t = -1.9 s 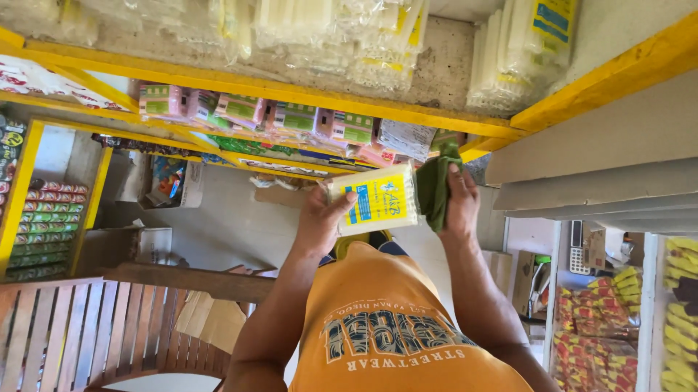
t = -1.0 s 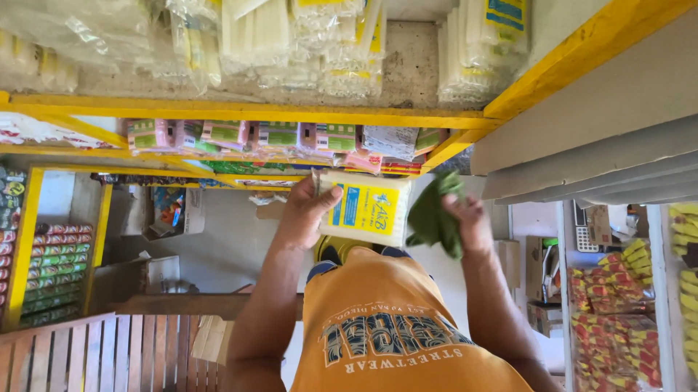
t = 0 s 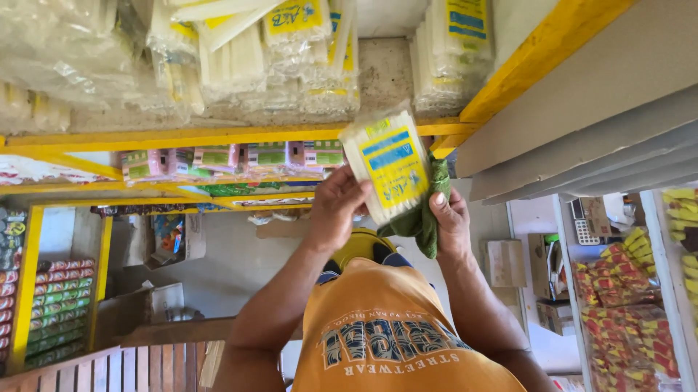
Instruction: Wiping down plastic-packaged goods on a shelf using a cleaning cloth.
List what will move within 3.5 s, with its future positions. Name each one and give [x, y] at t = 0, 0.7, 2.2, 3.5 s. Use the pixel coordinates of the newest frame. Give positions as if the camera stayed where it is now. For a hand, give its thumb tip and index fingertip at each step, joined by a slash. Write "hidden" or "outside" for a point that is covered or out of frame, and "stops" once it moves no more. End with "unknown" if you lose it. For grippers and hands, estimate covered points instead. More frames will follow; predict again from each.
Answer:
green cleaning cloth: [425, 215] [442, 212] [430, 209] [428, 218]
plastic pack of white sticks with yellow label: [389, 164] outside [468, 4] [468, 4]
left hand: [371, 184]/[371, 172] outside outside [372, 121]/[377, 111]
right hand: [435, 193]/[431, 192] [463, 196]/[447, 191] [451, 190]/[432, 191] [439, 194]/[430, 204]

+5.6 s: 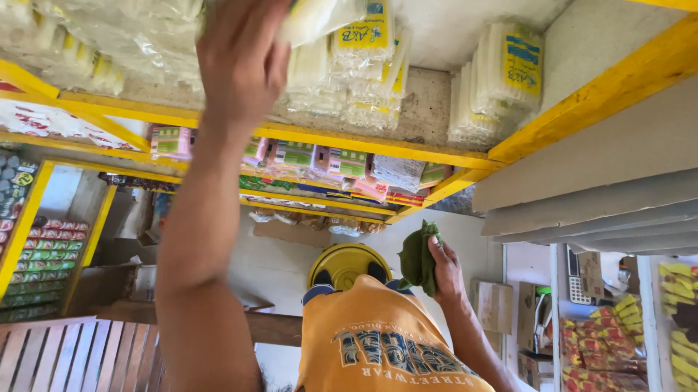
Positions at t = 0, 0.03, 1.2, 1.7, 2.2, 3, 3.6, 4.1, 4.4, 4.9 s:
green cleaning cloth: [419, 258] [419, 257] [381, 197] [373, 222] [357, 238] [381, 212] [364, 216] [360, 214] [370, 217] [374, 223]
plastic pack of white sticks with yellow label: [316, 15] [305, 27] [359, 233] [376, 204] [357, 207] hidden hidden hidden hidden hidden
left hand: [277, 30]/outside [280, 46]/[288, 15] [346, 205]/[374, 206] [333, 197]/[366, 198] [301, 190]/[352, 177] unknown
right hand: [435, 241]/[421, 237] [436, 238]/[422, 234] [364, 225]/[372, 186] [351, 267]/[353, 225] [338, 276]/[337, 238] [419, 172]/[391, 172] [377, 216]/[387, 213] [379, 239]/[381, 231] [382, 245]/[378, 230] [376, 245]/[361, 242]

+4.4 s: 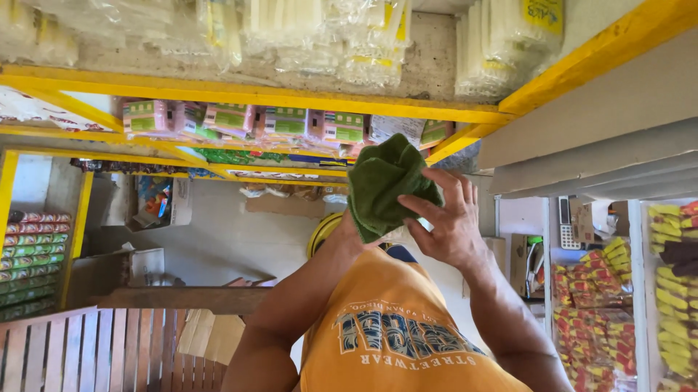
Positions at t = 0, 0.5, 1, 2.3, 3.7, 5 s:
green cleaning cloth: [390, 185] [394, 192] [418, 193] [387, 208] [392, 190] [437, 166]
right hand: [405, 215]/[401, 199] [397, 215]/[381, 213] [487, 164]/[500, 164] [406, 187]/[398, 176] [413, 193]/[410, 185] [461, 168]/[470, 161]

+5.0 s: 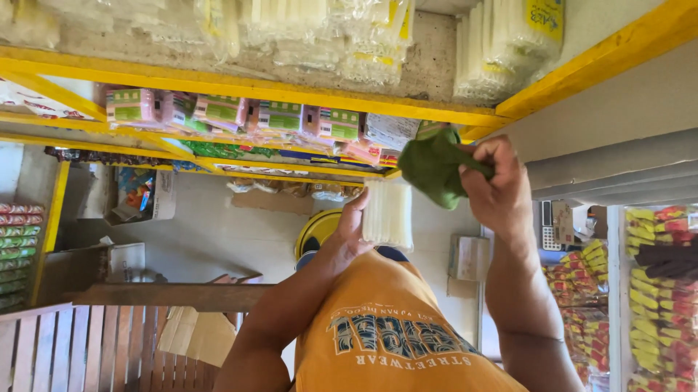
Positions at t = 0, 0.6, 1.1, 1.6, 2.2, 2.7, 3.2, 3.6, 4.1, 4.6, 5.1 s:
green cleaning cloth: [436, 166] [379, 194] [370, 201] [399, 187] [395, 170] [394, 162] [397, 231] [416, 187] [371, 211] [385, 203] [406, 202]
plastic pack of white sticks with yellow label: [388, 210] [402, 175] [398, 169] [387, 209] [383, 208] [379, 204] [380, 205] [384, 212] [376, 184] stops
left hand: [366, 188]/[383, 193] [374, 182]/[390, 183] [363, 176]/[388, 171] [358, 175]/[388, 172] [367, 174]/[401, 175] [360, 182]/[393, 179] [361, 180]/[408, 188] [347, 178]/[386, 183] [330, 174]/[371, 169] [350, 169]/[379, 160] [358, 173]/[378, 162]
right hand: [461, 167]/[470, 160] [386, 230]/[367, 224] [377, 244]/[370, 224] [423, 191]/[427, 207] [390, 208]/[404, 160] [381, 192]/[398, 148] [392, 229]/[388, 168] [423, 198]/[432, 174] [361, 254]/[365, 225] [362, 245]/[374, 199] [388, 229]/[396, 194]

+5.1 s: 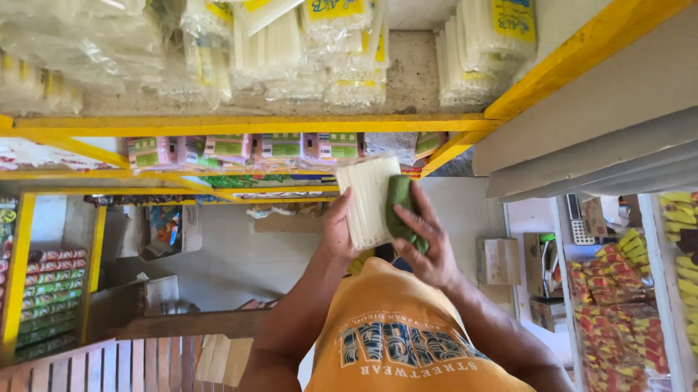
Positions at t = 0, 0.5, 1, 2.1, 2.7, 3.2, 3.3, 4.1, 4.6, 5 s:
green cleaning cloth: [405, 213] [402, 211] [411, 203] [360, 200] [364, 205] [367, 210] [369, 233] [379, 195] [376, 198] [352, 199]
plastic pack of white sticks with yellow label: [370, 200] [363, 199] [367, 197] [358, 223] [349, 208] [347, 213] [348, 211] [350, 214] [353, 213] [359, 223]
left hand: [354, 192]/[374, 178] [354, 193]/[364, 175] [351, 182]/[334, 160] [337, 191]/[363, 183] [336, 199]/[350, 194] [323, 192]/[345, 181] [316, 193]/[338, 178] [315, 197]/[338, 162] [316, 191]/[347, 163] [334, 190]/[355, 184]
right hand: [391, 241]/[393, 206] [390, 237]/[395, 198] [401, 225]/[405, 188] [351, 230]/[348, 181] [356, 232]/[357, 189] [360, 237]/[359, 196] [361, 258]/[357, 220] [373, 217]/[375, 177] [371, 221]/[369, 186] [350, 230]/[339, 196]

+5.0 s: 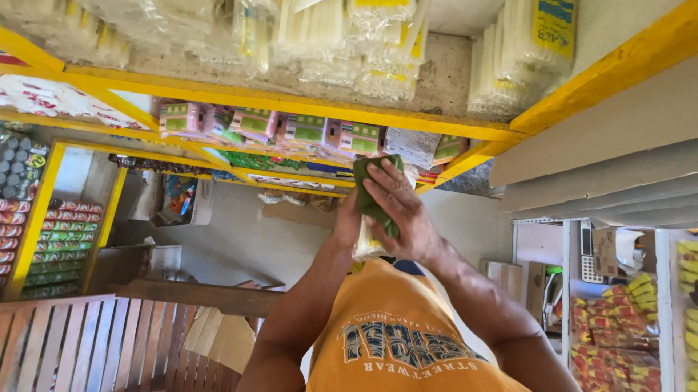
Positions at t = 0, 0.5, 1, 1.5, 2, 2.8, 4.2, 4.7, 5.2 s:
green cleaning cloth: [375, 191] [392, 200] [399, 201] [397, 215] [367, 226] [393, 228] [420, 219] [377, 227] [398, 200]
plastic pack of white sticks with yellow label: [375, 217] [376, 223] [375, 222] [366, 204] [381, 187] [371, 183] [397, 181] [381, 186] [376, 208]
left hand: [357, 180]/[379, 177] [362, 193]/[385, 194] [364, 188]/[391, 196] [341, 172]/[370, 164] [353, 153]/[392, 170] [345, 156]/[363, 148] [380, 182]/[375, 147] [346, 174]/[388, 169] [352, 176]/[386, 174]
right hand: [367, 220]/[363, 185] [386, 218]/[381, 189] [393, 219]/[390, 191] [394, 241]/[393, 214] [358, 258]/[352, 232] [385, 256]/[383, 229] [408, 221]/[421, 196] [360, 255]/[369, 210] [383, 220]/[393, 184]

